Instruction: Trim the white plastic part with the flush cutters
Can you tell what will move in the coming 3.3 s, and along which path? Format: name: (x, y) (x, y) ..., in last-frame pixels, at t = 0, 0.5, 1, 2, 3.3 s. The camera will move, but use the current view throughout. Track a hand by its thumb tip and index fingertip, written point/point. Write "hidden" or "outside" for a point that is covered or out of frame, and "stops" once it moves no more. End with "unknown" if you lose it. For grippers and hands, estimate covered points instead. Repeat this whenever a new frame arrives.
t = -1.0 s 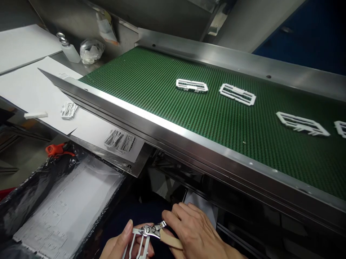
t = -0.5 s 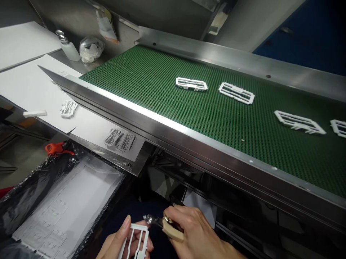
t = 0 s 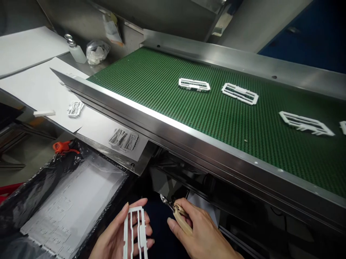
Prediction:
white plastic slotted frame: hidden (143, 227) (145, 231) (146, 232) (143, 234)
flush cutters with beige handles: (178, 214) (163, 231) (163, 235) (162, 235) (158, 237)
right hand: (172, 224)/(176, 223) (156, 249)/(160, 233) (157, 253)/(163, 236) (154, 248)/(169, 242) (150, 254)/(167, 245)

